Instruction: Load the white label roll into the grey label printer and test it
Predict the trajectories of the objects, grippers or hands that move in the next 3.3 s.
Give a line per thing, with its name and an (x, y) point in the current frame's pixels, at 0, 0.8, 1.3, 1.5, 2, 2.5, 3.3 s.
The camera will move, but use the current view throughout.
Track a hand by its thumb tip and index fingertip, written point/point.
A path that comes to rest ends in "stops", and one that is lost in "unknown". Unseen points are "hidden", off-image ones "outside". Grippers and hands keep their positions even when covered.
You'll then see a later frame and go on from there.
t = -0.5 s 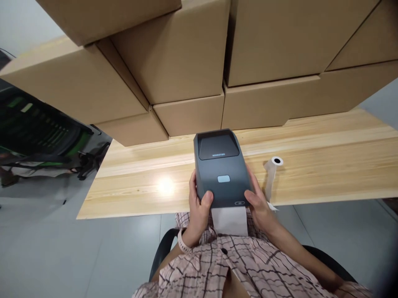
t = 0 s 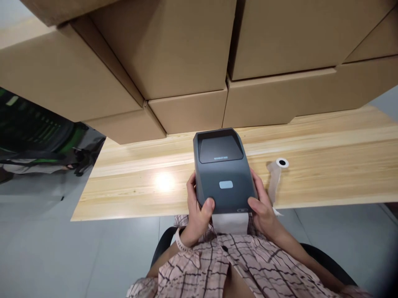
grey label printer: (223, 174) (223, 183) (224, 184) (224, 184) (224, 177) (233, 187) (217, 143)
wide white label roll: (224, 182) (224, 182) (224, 182) (224, 182) (224, 182) (224, 182) (218, 164)
left hand: (211, 198)/(198, 175) (236, 239)/(232, 234) (189, 202)/(191, 190) (193, 197)/(191, 177) (194, 198)/(192, 175) (180, 175)/(183, 153) (200, 170)/(198, 155)
right hand: (246, 198)/(247, 170) (235, 198)/(225, 187) (219, 216)/(219, 194) (253, 198)/(240, 173) (259, 200)/(250, 169) (292, 186)/(250, 129) (217, 158)/(208, 144)

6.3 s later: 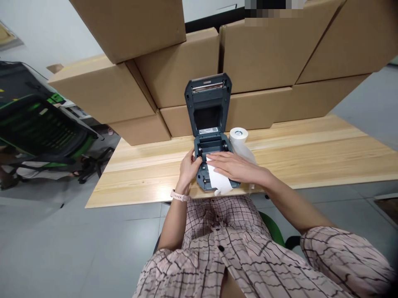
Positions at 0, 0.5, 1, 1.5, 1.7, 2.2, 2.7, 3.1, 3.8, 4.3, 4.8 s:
grey label printer: (211, 139) (211, 137) (211, 137) (211, 137) (211, 137) (211, 137) (212, 138) (216, 146) (216, 158) stops
left hand: (201, 158)/(199, 149) (200, 157)/(198, 147) (204, 156)/(200, 147) (204, 156)/(199, 146) (204, 156)/(200, 147) (206, 162)/(192, 151) (218, 177)/(192, 160) (216, 179)/(191, 159) (211, 171)/(194, 155) (202, 192)/(205, 195) (230, 193)/(228, 202)
right hand: (213, 168)/(205, 164) (215, 183)/(209, 170) (217, 183)/(207, 177) (218, 185)/(209, 180) (217, 185)/(207, 179) (217, 185)/(207, 179) (237, 78)/(230, 71) (243, 113)/(226, 108) (232, 174)/(223, 168) (231, 172)/(221, 165) (228, 172)/(217, 165)

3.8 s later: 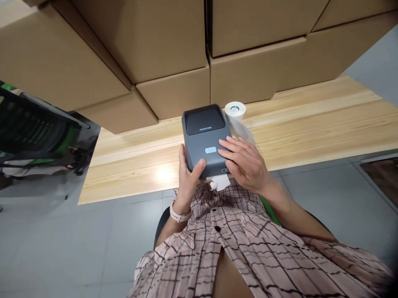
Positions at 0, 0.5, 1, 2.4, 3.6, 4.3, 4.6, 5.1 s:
grey label printer: (208, 142) (208, 143) (208, 143) (202, 119) (202, 119) (202, 117) (203, 118) (204, 113)
wide white label roll: (235, 113) (235, 113) (235, 113) (235, 113) (235, 113) (235, 113) (232, 114) (209, 129)
small white paper roll with black core: (207, 146) (207, 146) (207, 146) (207, 146) (267, 123) (247, 130) stops
left hand: (203, 158)/(183, 141) (195, 181)/(199, 183) (225, 180)/(223, 188) (197, 143)/(187, 130) (192, 145)/(186, 127) (191, 145)/(185, 124) (190, 145)/(182, 123) (190, 145)/(181, 124)
right hand: (227, 160)/(216, 154) (226, 157)/(214, 151) (222, 158)/(210, 151) outside/(191, 11) (268, 133)/(249, 111) (252, 122)/(244, 108) (233, 125)/(222, 109) (215, 141)/(200, 123)

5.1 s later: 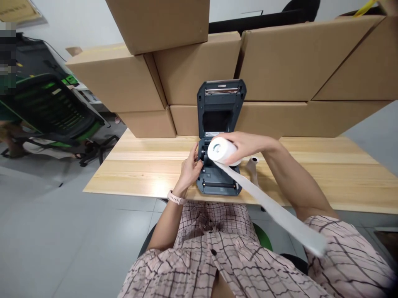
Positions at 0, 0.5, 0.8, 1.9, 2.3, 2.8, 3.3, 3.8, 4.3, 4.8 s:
grey label printer: (220, 138) (219, 139) (218, 140) (218, 142) (219, 142) (220, 144) (219, 161) (219, 163) stops
wide white label roll: (223, 151) (216, 158) (216, 155) (217, 159) stops
left hand: (201, 161)/(198, 142) (202, 162)/(200, 142) (202, 162)/(201, 144) (206, 164)/(198, 151) (210, 174)/(199, 156) (212, 179)/(194, 160) (207, 172)/(191, 155) (211, 172)/(203, 158) (219, 212)/(217, 214) (199, 197)/(197, 204)
right hand: (226, 162)/(215, 145) (210, 167)/(207, 153) (211, 176)/(205, 164) (209, 199)/(207, 178) (226, 177)/(219, 166) (268, 88)/(242, 84) (237, 177)/(236, 175) (235, 181)/(241, 158) (236, 179)/(241, 159) (226, 174)/(217, 171)

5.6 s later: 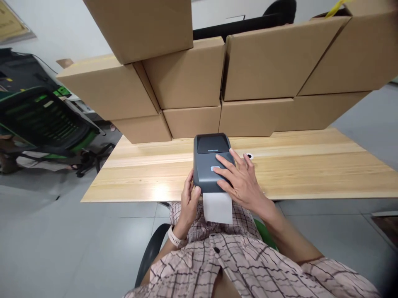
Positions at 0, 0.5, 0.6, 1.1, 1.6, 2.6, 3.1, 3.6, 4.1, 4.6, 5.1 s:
grey label printer: (213, 163) (215, 162) (214, 163) (214, 147) (212, 140) stops
wide white label roll: (212, 157) (212, 157) (212, 157) (212, 157) (212, 157) (242, 131) (235, 133) (234, 138) stops
small white paper roll with black core: (249, 156) (249, 156) (249, 156) (249, 156) (249, 156) (249, 156) (249, 156) (249, 156) (258, 156) (209, 162) (210, 164)
left hand: (199, 183)/(193, 167) (196, 186)/(193, 166) (196, 186)/(195, 166) (193, 150)/(190, 140) (197, 161)/(196, 150) stops
right hand: (217, 177)/(211, 168) (237, 181)/(236, 160) (238, 181)/(236, 160) (238, 119)/(234, 97) (228, 97)/(230, 80) (248, 141)/(235, 110) (232, 139)/(228, 123) (249, 152)/(244, 144) (260, 164)/(241, 156) (209, 167)/(201, 158) (214, 181)/(204, 172)

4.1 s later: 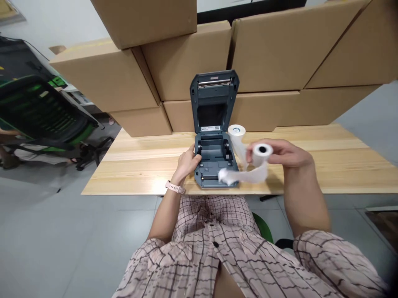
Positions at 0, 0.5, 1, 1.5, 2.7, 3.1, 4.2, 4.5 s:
grey label printer: (214, 136) (214, 135) (214, 135) (214, 135) hidden (216, 138) (216, 156) (215, 157)
small white paper roll with black core: (261, 153) (210, 157) (211, 160) (211, 160) (215, 158) (215, 158) hidden hidden
right hand: (263, 161)/(243, 153) (210, 163)/(202, 154) (214, 177)/(205, 168) (209, 204)/(204, 173) (247, 107)/(238, 91) (251, 81)/(227, 78) (232, 169)/(222, 158) (229, 170)/(218, 162)

